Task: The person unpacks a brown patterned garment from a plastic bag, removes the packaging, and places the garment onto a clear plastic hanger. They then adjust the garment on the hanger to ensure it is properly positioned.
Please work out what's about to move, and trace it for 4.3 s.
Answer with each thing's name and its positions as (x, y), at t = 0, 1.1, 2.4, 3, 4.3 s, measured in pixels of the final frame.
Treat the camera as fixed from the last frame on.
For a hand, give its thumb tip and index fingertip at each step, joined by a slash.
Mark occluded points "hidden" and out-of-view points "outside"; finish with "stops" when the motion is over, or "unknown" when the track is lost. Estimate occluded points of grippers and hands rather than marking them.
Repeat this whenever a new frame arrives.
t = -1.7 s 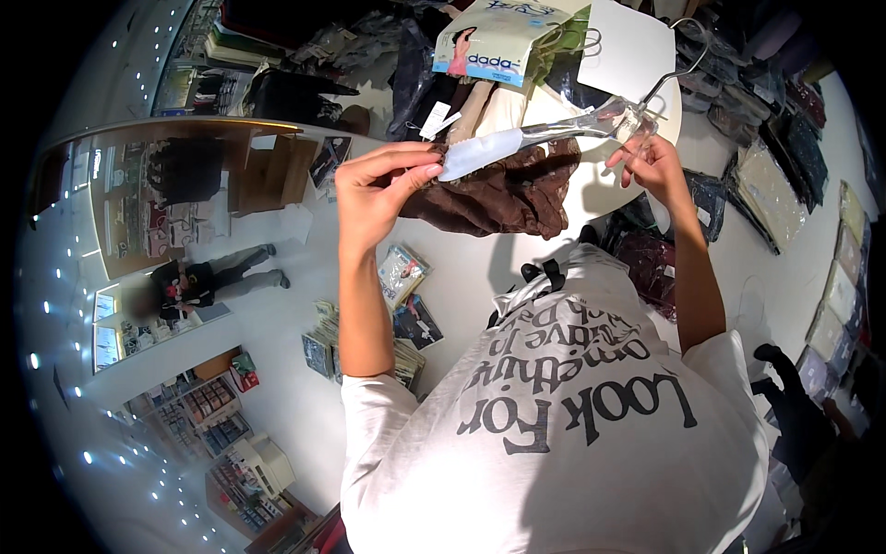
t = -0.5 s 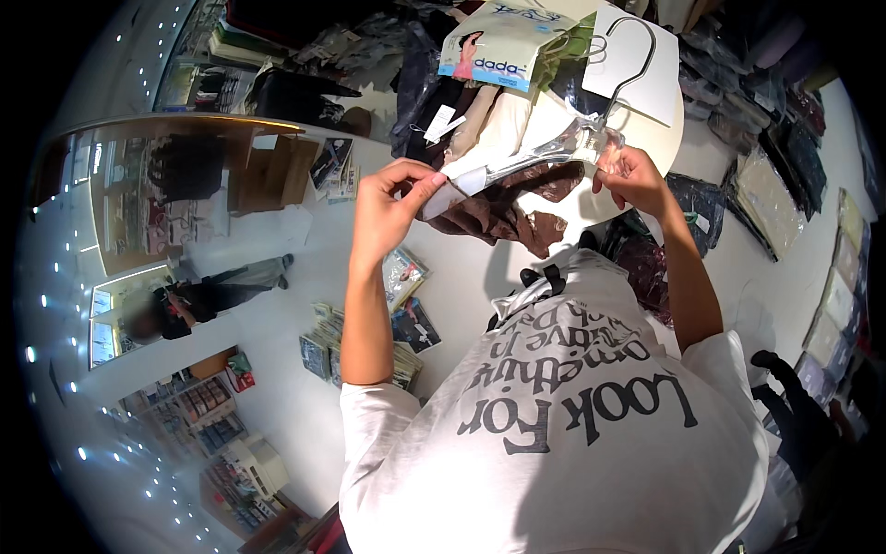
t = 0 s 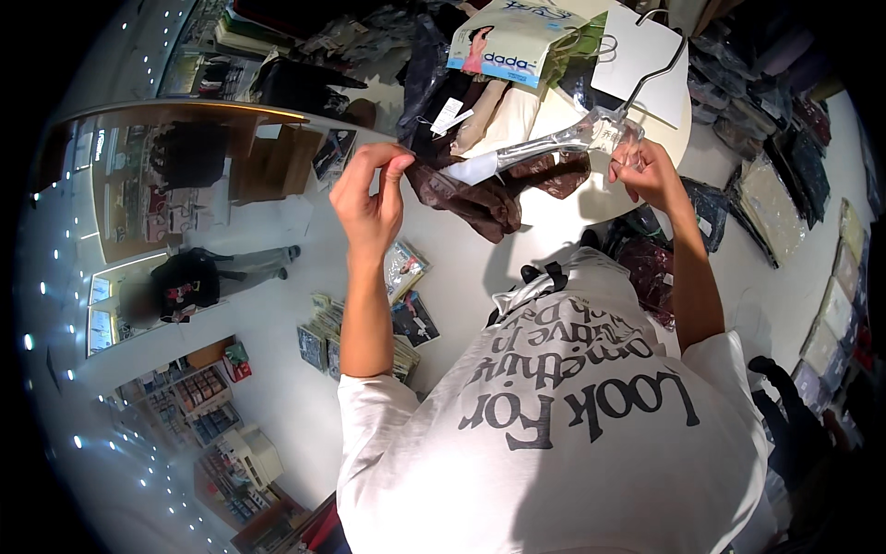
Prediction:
brown lace garment: (478, 197) (476, 170) (485, 163) (490, 168) (467, 185)
clear plastic hanger: (598, 132) (621, 185) (619, 166) (620, 187) (606, 198)
left hand: (411, 153)/(402, 155) (506, 180)/(440, 153) (488, 211)/(470, 212) (450, 159)/(444, 158) (400, 140)/(400, 137)
right hand: (617, 170)/(617, 167) (626, 214)/(624, 205) (614, 201)/(616, 205) (610, 211)/(615, 220) (608, 231)/(617, 222)

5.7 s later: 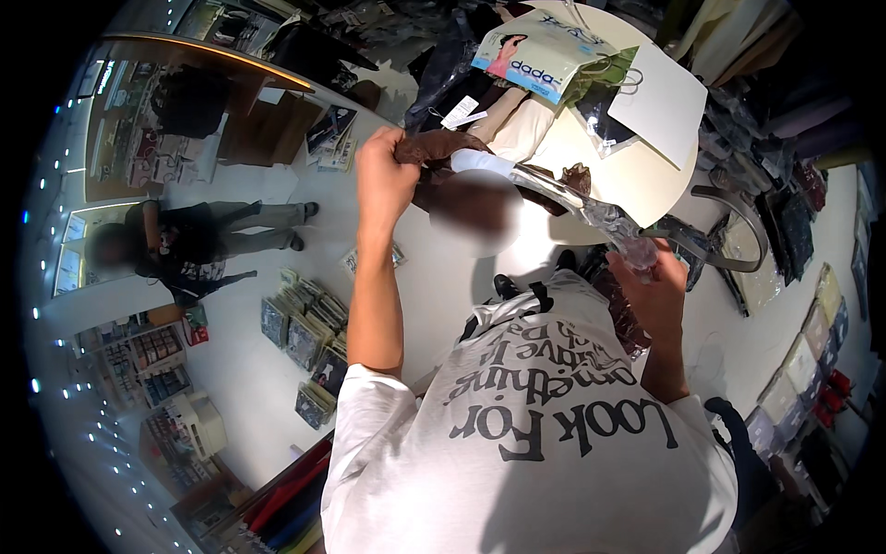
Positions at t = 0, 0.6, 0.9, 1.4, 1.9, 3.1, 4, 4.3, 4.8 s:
brown lace garment: (464, 187) (479, 190) (512, 181) (546, 199) (498, 192) (455, 163) (524, 98) (545, 121) (528, 125)
clear plastic hanger: (609, 222) (562, 216) (548, 214) (589, 213) (590, 202) (490, 87) (757, 235) (762, 267) (683, 231)
left hand: (412, 150)/(410, 150) (457, 146)/(439, 166) (482, 167)/(482, 167) (507, 246)/(506, 195) (431, 167)/(416, 138) (324, 152)/(332, 159) outside outside (513, 197)/(514, 191)
right hand: (613, 260)/(627, 247) (565, 252)/(576, 230) (561, 243)/(566, 221) (570, 233)/(569, 205) (609, 174)/(566, 186) (592, 165)/(574, 126) (714, 297)/(717, 279) (709, 313)/(714, 307) (659, 302)/(664, 299)

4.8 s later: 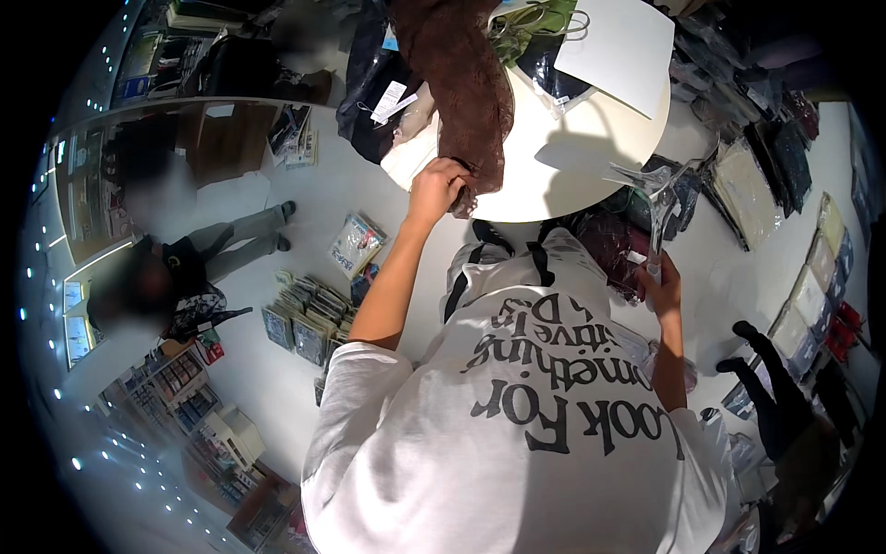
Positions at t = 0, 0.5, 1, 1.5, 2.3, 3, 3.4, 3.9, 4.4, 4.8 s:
brown lace garment: (464, 97) (468, 90) (465, 68) (406, 94) (447, 197) (413, 165) (431, 194) (491, 159) (383, 172) (454, 189)
clear plastic hanger: (660, 187) (602, 199) (536, 177) (529, 185) (483, 179) (484, 109) (497, 129) (478, 144) (581, 289) (413, 163)
left hand: (461, 180)/(461, 173) (461, 101)/(445, 122) (477, 105)/(497, 93) (465, 203)/(470, 160) (573, 407)/(551, 373) (442, 162)/(448, 162) (312, 229)/(316, 231) (448, 166)/(428, 153) (336, 101)/(364, 107) (581, 370)/(585, 342)
right hand: (640, 268)/(646, 265) (605, 284)/(620, 277) (561, 252)/(577, 239) (532, 223)/(527, 169) (483, 190)/(471, 153) (479, 148)/(477, 97) (520, 162)/(527, 87) (489, 174)/(486, 98) (474, 198)/(458, 160) (400, 175)/(375, 120)

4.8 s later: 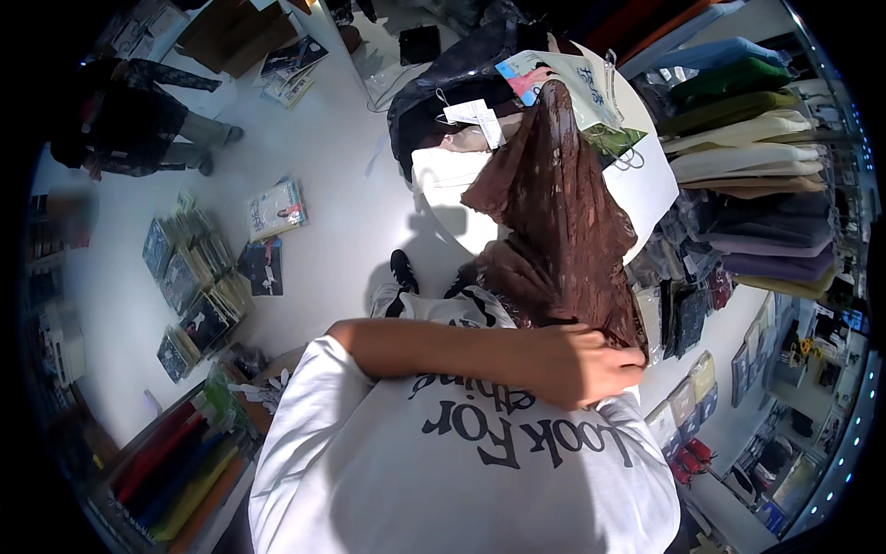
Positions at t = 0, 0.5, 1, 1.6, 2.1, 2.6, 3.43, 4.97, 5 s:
brown lace garment: (561, 229) (579, 223) (606, 240) (596, 291) (590, 269) (587, 279) (620, 288) (627, 274) (626, 274)
clear plastic hanger: (570, 194) (613, 190) (618, 233) (603, 248) (592, 258) (613, 258) (614, 215) (642, 197) (644, 198)
left hand: (602, 397)/(610, 377) (564, 138)/(570, 133) (579, 179)/(592, 172) (624, 200)/(629, 195) (528, 210)/(560, 159) (494, 242)/(587, 193) (592, 221)/(593, 158) (632, 186)/(604, 195) (630, 192)/(601, 201)
right hand: (554, 194)/(564, 142) (603, 194)/(620, 148) (604, 211)/(624, 173) (578, 259)/(582, 223) (601, 285)/(597, 242) (607, 262)/(618, 208) (621, 253)/(639, 204) (613, 247)/(650, 187) (613, 248)/(649, 186)

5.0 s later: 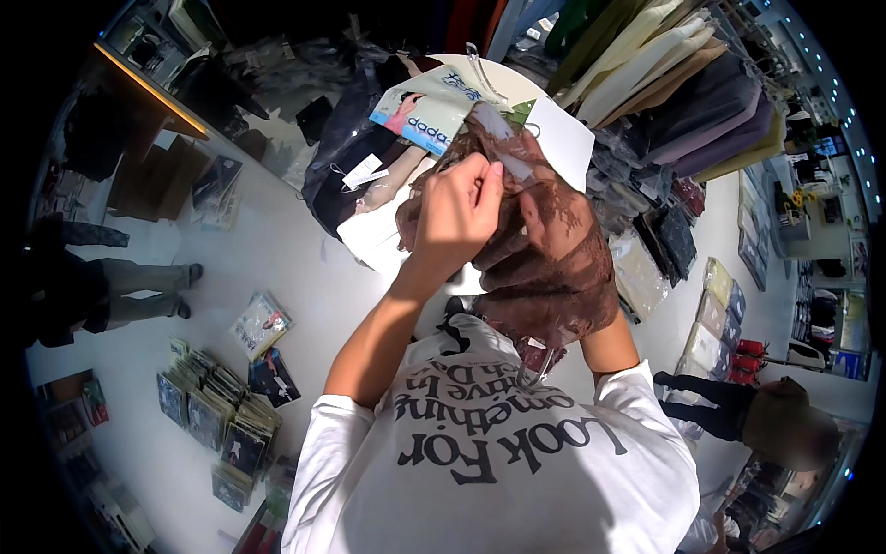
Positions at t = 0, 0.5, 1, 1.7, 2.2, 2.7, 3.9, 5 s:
brown lace garment: (537, 249) (511, 233) (506, 230) (529, 233) (515, 224) (511, 247) (507, 223) (522, 227)
clear plastic hanger: (519, 173) (507, 220) (520, 215) (497, 187) (542, 225) (518, 241) (517, 182) (511, 181)
left hand: (499, 177)/(479, 199) (439, 179)/(432, 193) (414, 147)/(418, 170) (488, 196)/(463, 180) (431, 199)/(434, 202) (434, 171)/(435, 172) (535, 305)/(510, 306) (504, 264)/(480, 215)
right hand: (518, 232)/(516, 160) (510, 252)/(510, 173) (521, 248)/(524, 169) (535, 228)/(507, 163) (548, 223)/(528, 174) (526, 255)/(532, 212) (510, 200)/(510, 147) (513, 181)/(525, 136)

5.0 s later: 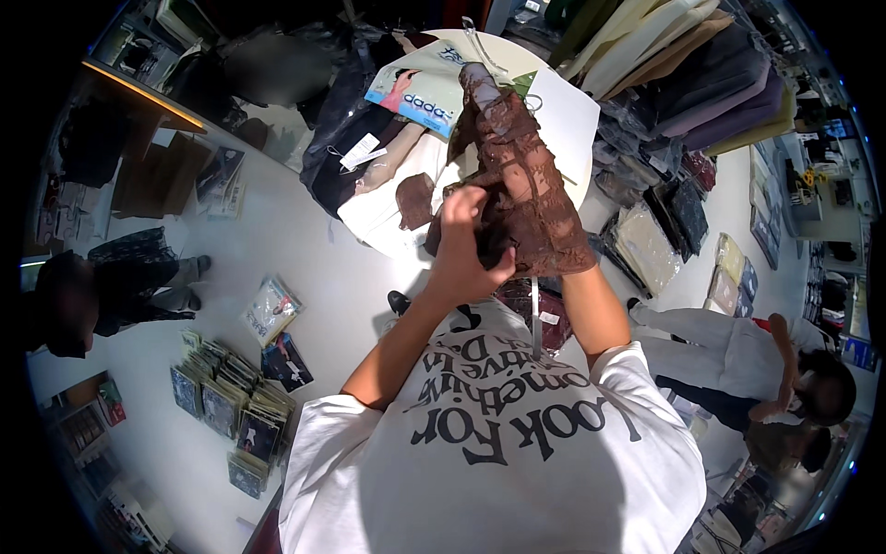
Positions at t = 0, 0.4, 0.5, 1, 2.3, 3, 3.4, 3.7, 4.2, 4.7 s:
brown lace garment: (523, 201) (536, 185) (545, 184) (529, 177) (531, 208) (585, 186) (574, 190) (587, 195) (573, 202) (569, 192)
clear plastic hanger: (509, 152) (533, 137) (542, 136) (536, 144) (538, 180) (584, 165) (594, 162) (594, 161) (578, 150) (572, 126)
left hand: (506, 240)/(478, 189) (503, 254)/(503, 250) (496, 268)/(500, 261) (471, 231)/(484, 228) (552, 322)/(545, 311) (524, 251)/(528, 250) (570, 271)/(566, 267) (547, 268)/(545, 249) (495, 160)/(494, 142) (498, 77)/(514, 99)
right hand: (512, 153)/(523, 105) (527, 137)/(537, 94) (533, 130)/(543, 89) (536, 118)/(543, 83) (546, 113)/(545, 85) (612, 98)/(602, 69) (606, 145)/(596, 114) (626, 117)/(615, 87) (620, 124)/(610, 104) (618, 145)/(612, 123)

